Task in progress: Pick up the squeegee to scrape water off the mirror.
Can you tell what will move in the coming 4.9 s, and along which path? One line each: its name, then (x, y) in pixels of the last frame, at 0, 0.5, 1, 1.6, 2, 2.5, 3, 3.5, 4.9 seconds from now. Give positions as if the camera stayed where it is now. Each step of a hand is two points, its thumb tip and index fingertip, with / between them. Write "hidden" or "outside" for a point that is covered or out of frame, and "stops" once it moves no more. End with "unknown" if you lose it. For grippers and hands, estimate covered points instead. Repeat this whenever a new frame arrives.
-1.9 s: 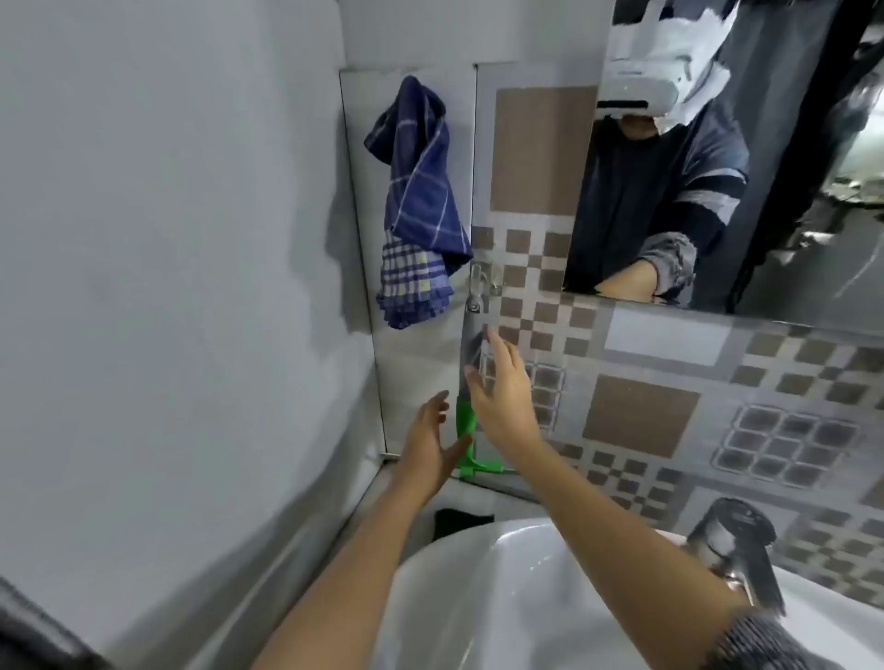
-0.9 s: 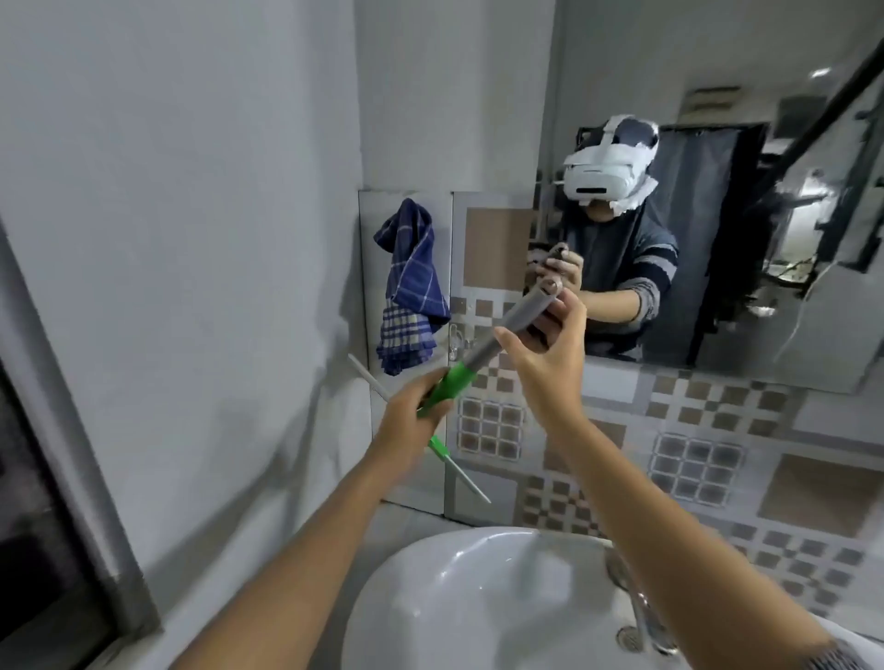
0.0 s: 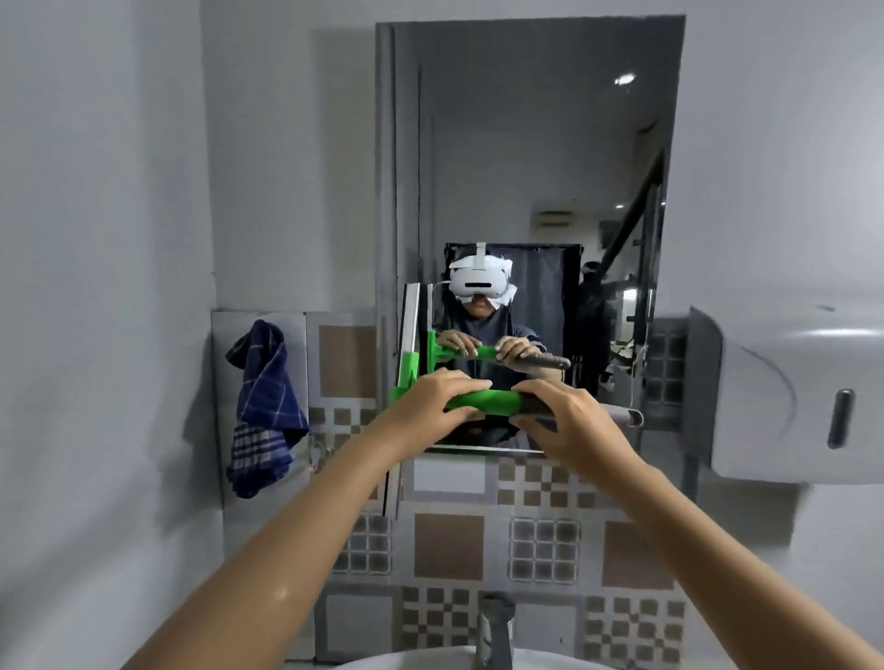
green and grey squeegee: (490, 402) (511, 214) (455, 129) (446, 111) (484, 117) (582, 115) (626, 137) (601, 194) (490, 250)
left hand: (475, 407)/(489, 373) (440, 253)/(406, 213) (451, 333)/(401, 281) (450, 333)/(400, 280) (448, 333)/(399, 279) (449, 335)/(397, 279) (451, 336)/(399, 281) (449, 335)/(401, 284) (441, 357)/(400, 314)
right hand: (512, 424)/(509, 393) (548, 226)/(535, 194) (485, 134)/(472, 107) (477, 106)/(465, 85) (516, 116)/(502, 93) (617, 125)/(608, 109) (658, 156)/(657, 152) (603, 221)/(609, 223) (507, 280)/(520, 248)

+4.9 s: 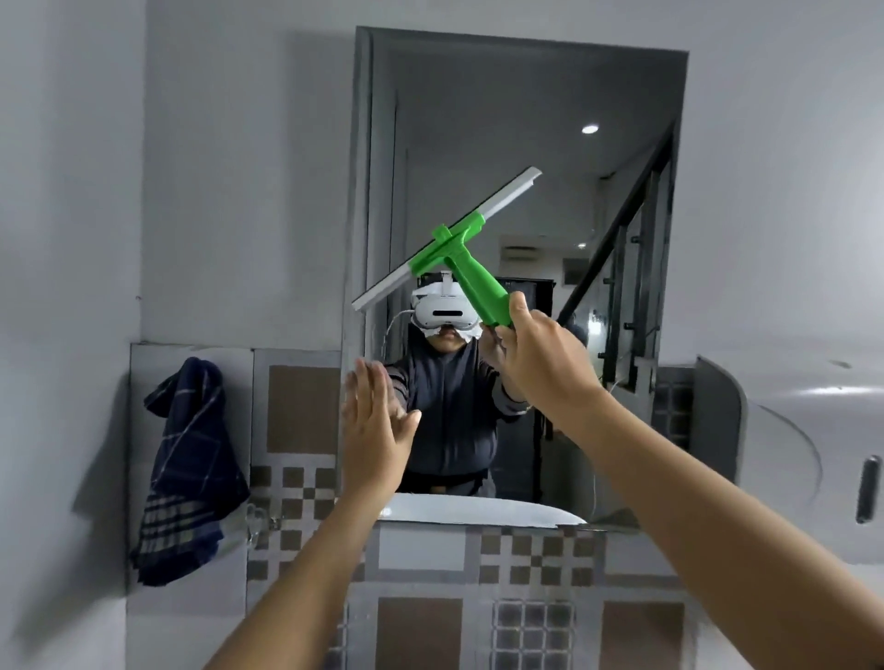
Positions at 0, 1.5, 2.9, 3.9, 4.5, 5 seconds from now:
green and grey squeegee: (482, 290) (643, 365) (433, 363) (598, 363) (585, 430) (565, 457)
left hand: (418, 412)/(371, 360) (417, 414)/(373, 364) (407, 453)/(359, 405) (421, 455)/(360, 405) (382, 319)/(368, 275) (401, 312)/(389, 255)
right hand: (501, 326)/(516, 289) (637, 397)/(648, 388) (438, 406)/(462, 373) (639, 400)/(637, 357) (601, 479)/(616, 437) (548, 496)/(556, 490)

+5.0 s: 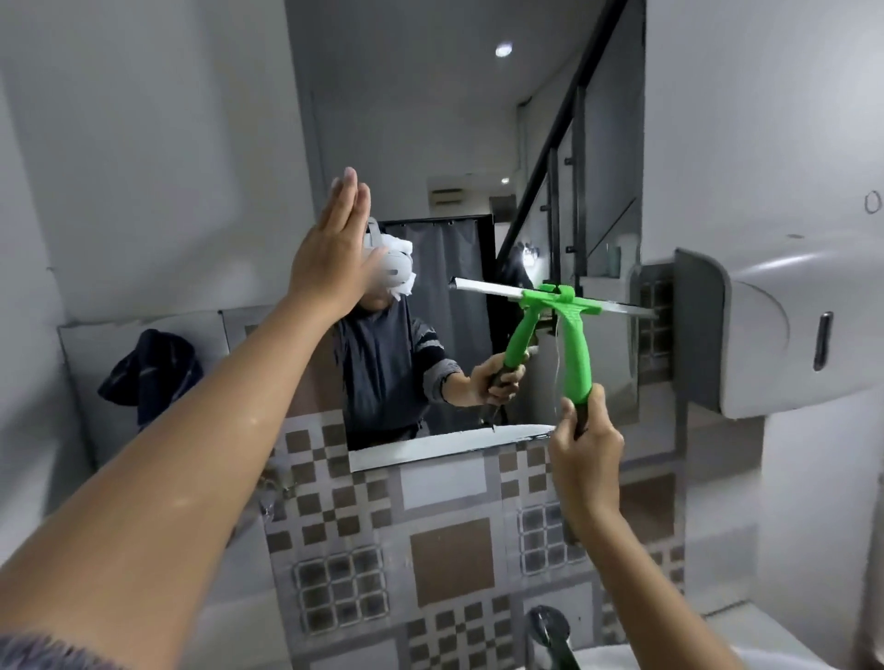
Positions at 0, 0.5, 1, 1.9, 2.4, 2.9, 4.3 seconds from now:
green and grey squeegee: (576, 362) (487, 390) (438, 413) (615, 418) (605, 458) (509, 513) (442, 617)
left hand: (382, 244)/(359, 178) (377, 250)/(359, 183) (376, 250)/(357, 185) (381, 274)/(352, 216) (389, 294)/(359, 239) (389, 336)/(365, 276) (411, 592)/(440, 530)
right hand: (566, 401)/(571, 395) (465, 422)/(496, 402) (424, 459)/(467, 421) (625, 467)/(632, 434) (588, 499)/(589, 495) (497, 552)/(499, 544) (486, 565)/(442, 536)

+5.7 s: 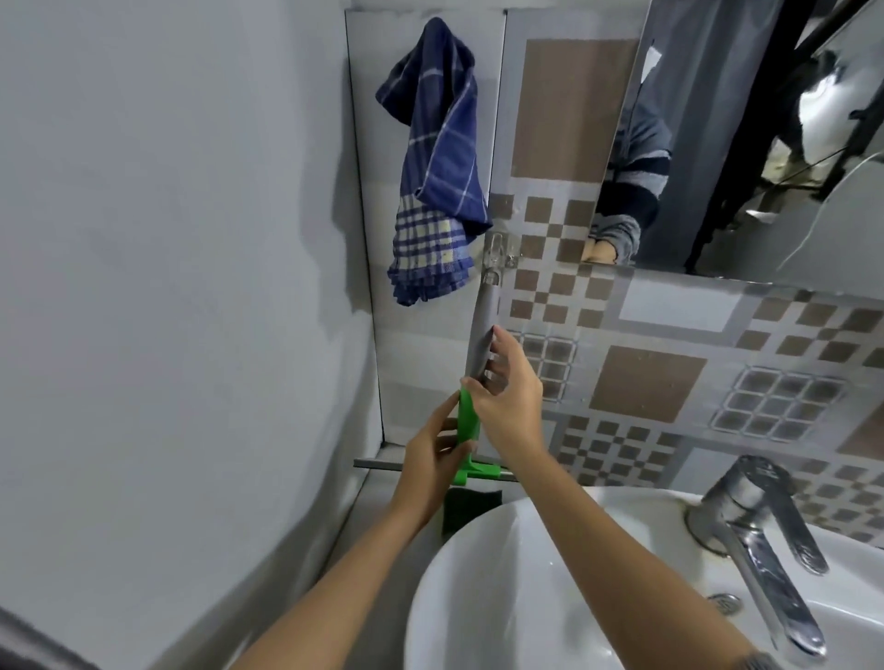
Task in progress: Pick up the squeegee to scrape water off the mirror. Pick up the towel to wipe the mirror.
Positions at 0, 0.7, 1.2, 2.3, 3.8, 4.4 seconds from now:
blue plaid towel: (435, 166) (435, 166) (435, 166) (487, 109) (628, 308) (603, 372)
left hand: (476, 437)/(465, 394) (461, 402)/(460, 375) (387, 83)/(375, 54) outside (652, 212)/(629, 186) (682, 221)/(682, 191)
right hand: (464, 380)/(493, 328) (473, 372)/(491, 327) (465, 114)/(472, 110) outside (727, 164)/(723, 173) (759, 236)/(707, 215)

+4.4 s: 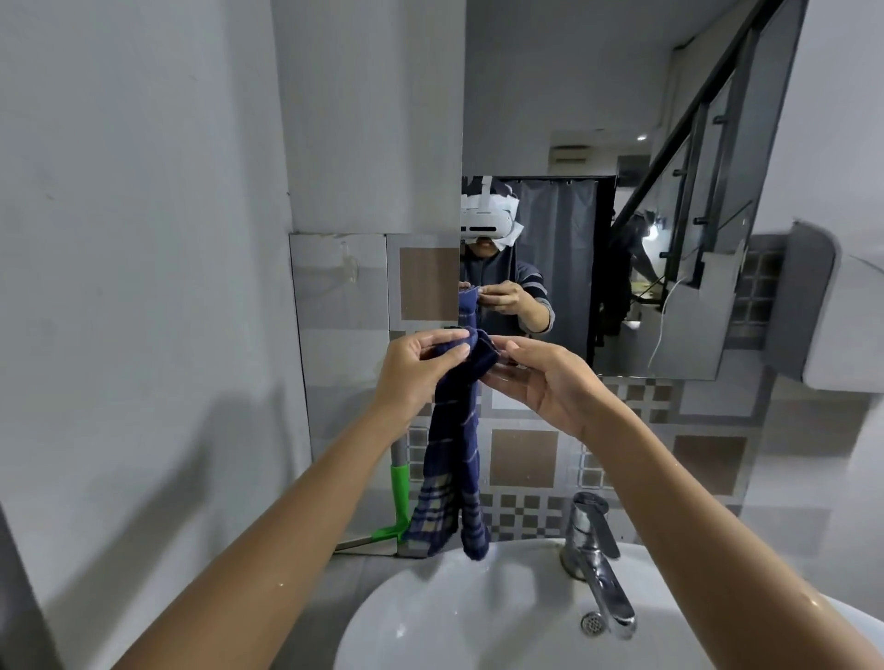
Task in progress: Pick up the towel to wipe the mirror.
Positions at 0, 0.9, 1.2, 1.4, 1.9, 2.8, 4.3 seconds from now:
blue plaid towel: (453, 435) (436, 445) (454, 467) (483, 479) (494, 490) (547, 466) (582, 37)
left hand: (467, 345)/(468, 330) (443, 331)/(461, 317) (411, 357)/(425, 346) (439, 405)/(426, 384) (492, 450)/(486, 413) (524, 430)/(510, 405) (564, 4)/outside
right hand: (504, 350)/(477, 342) (482, 406)/(477, 388) (476, 409)/(462, 404) (488, 401)/(475, 394) (516, 454)/(515, 427) (564, 415)/(561, 397) (580, 34)/outside

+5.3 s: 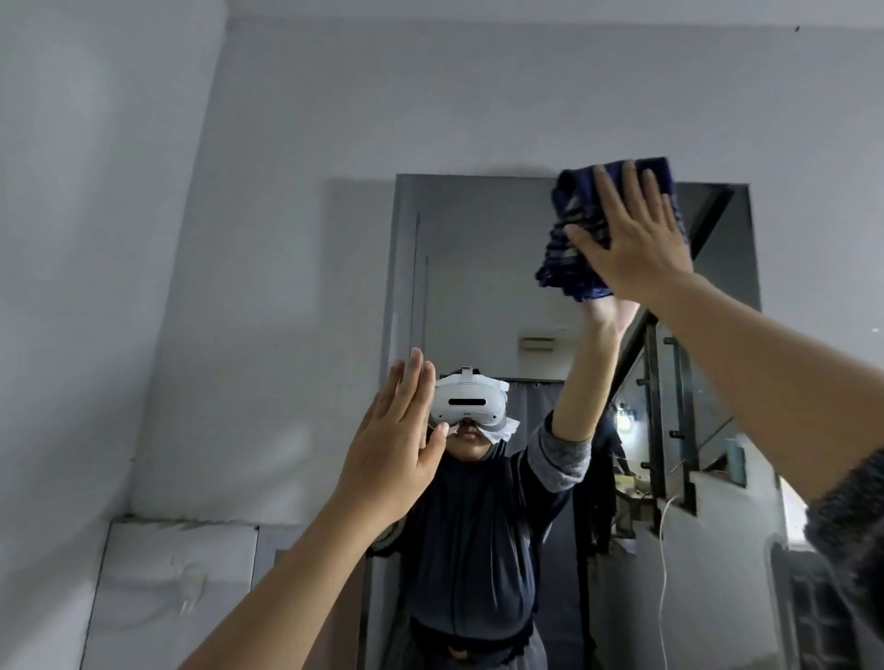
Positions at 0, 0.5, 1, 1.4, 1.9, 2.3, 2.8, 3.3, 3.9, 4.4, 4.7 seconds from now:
blue plaid towel: (608, 228) (603, 306) (543, 345) (724, 391) (494, 406) (576, 480) (682, 560) (434, 613) outside outside outside
left hand: (447, 423)/(427, 359) (445, 468)/(425, 397) (439, 507)/(417, 434) (456, 531)/(424, 460) (424, 615)/(410, 539) (427, 618)/(408, 545) (443, 443)/(427, 384) (442, 436)/(427, 376) (448, 488)/(426, 430) (392, 629)/(394, 583) outside/(375, 660)
right hand: (567, 225)/(599, 165) (562, 271)/(634, 246) (507, 381)/(491, 316) (670, 370)/(729, 324) (443, 403)/(476, 347) (542, 519)/(523, 447) (633, 524)/(704, 498) (398, 648)/(379, 580) outside outside outside

